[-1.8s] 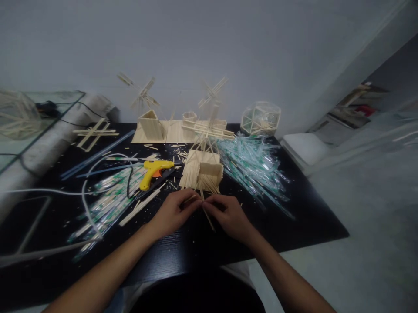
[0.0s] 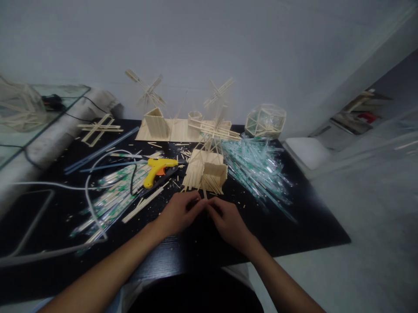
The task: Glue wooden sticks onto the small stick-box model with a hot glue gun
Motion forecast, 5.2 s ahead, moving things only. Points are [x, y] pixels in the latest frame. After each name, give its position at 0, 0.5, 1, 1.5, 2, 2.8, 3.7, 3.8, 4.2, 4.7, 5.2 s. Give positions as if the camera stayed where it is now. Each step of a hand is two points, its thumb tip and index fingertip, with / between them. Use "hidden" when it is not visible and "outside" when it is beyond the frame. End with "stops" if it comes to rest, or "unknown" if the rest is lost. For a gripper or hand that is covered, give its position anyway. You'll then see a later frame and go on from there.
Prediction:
short wooden stick: [205, 202] [205, 206] [205, 208] [205, 205] [206, 206] [205, 211] [207, 210] [207, 210] [208, 215] [211, 213] [219, 211]
left hand: [207, 200]/[200, 211] [207, 201]/[199, 214] [207, 201]/[200, 215] [205, 198]/[201, 213] [202, 194]/[194, 208] [210, 208]/[202, 221] [212, 206]/[201, 221] [212, 206]/[202, 222] [211, 205]/[204, 221] [211, 204]/[198, 217] [211, 204]/[201, 219]
right hand: [205, 204]/[203, 213] [204, 207]/[208, 221] [208, 214]/[211, 226] [204, 206]/[209, 224] [210, 211]/[209, 224] [204, 216]/[209, 232] [204, 214]/[206, 226] [204, 213]/[206, 227] [209, 217]/[211, 231] [209, 214]/[212, 228] [206, 211]/[207, 218]

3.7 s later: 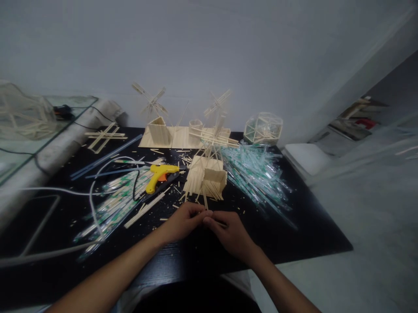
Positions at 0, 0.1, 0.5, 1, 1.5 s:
short wooden stick: [208, 216] [207, 216] [208, 220] [211, 218] [220, 216]

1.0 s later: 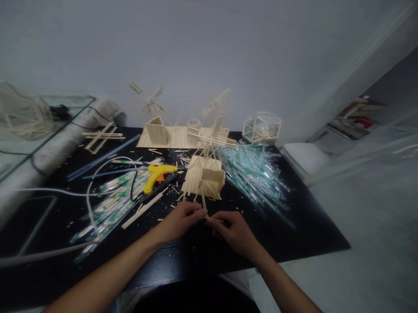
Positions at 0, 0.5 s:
short wooden stick: [209, 218] [217, 216]
right hand: [207, 220]/[210, 233] [204, 216]/[206, 224]

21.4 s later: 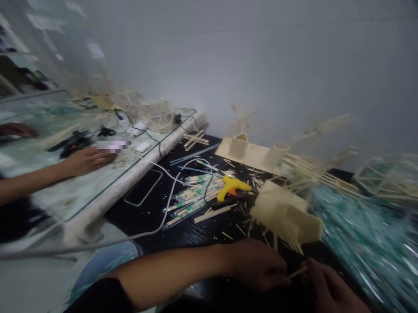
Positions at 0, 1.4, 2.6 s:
short wooden stick: [298, 272] [294, 255] [285, 264]
left hand: [289, 288]/[276, 283] [286, 261]/[279, 264] [278, 247]/[275, 252]
right hand: [304, 259]/[301, 265] [295, 257]/[290, 262] [290, 271]/[287, 278]

